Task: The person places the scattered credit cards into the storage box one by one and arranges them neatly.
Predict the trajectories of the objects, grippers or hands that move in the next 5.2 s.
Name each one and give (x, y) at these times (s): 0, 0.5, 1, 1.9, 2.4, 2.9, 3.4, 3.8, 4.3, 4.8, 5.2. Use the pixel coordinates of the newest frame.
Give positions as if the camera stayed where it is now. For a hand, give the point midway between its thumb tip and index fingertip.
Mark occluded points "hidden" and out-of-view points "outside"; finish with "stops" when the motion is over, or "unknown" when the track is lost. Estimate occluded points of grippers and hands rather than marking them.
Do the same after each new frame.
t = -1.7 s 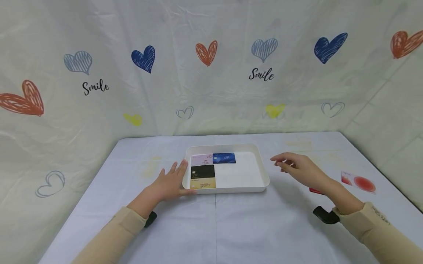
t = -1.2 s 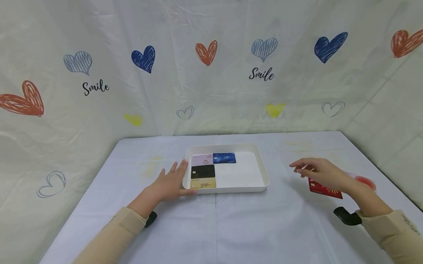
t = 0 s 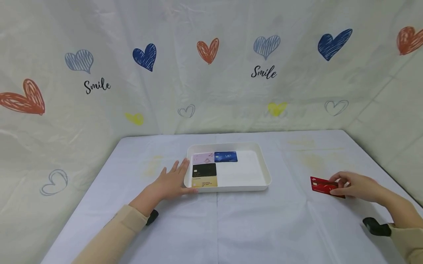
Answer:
red VIP card: (328, 188) (327, 187) (327, 187) hidden hidden (327, 186) (324, 183) (323, 172) (316, 166) (303, 159) (291, 156)

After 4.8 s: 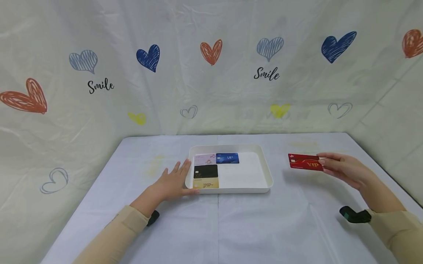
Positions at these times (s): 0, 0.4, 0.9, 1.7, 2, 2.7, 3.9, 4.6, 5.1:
red VIP card: (305, 162) (293, 158) (276, 158) (257, 160) (254, 160) (237, 160) (231, 166) stops
right hand: (325, 158) (312, 153) (292, 153) (274, 155) (271, 154) (253, 155) (245, 160) (243, 166) (243, 169)

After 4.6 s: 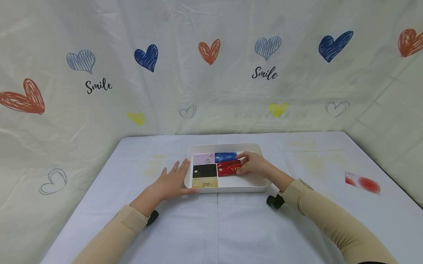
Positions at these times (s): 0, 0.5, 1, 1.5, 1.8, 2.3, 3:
right hand: (242, 165) (241, 168) (241, 170) (241, 170) (242, 169) (249, 160) (273, 153)

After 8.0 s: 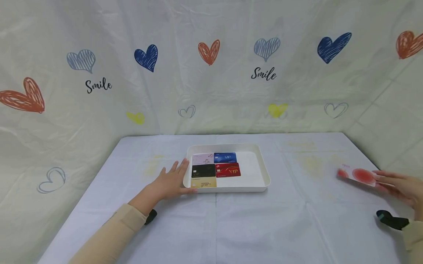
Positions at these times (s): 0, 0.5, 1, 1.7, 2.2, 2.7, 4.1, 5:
white card with red circle: hidden hidden (319, 156) (287, 158) (268, 160) (247, 165) (227, 179) (228, 180)

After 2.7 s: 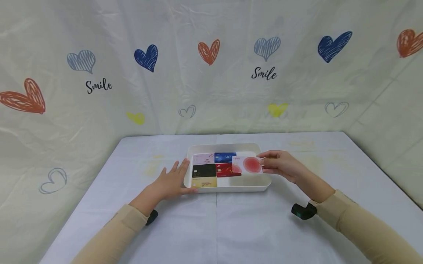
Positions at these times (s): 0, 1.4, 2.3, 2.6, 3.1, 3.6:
white card with red circle: (247, 165) (228, 179) stops
right hand: (265, 160) (241, 173) (241, 180) (242, 181) stops

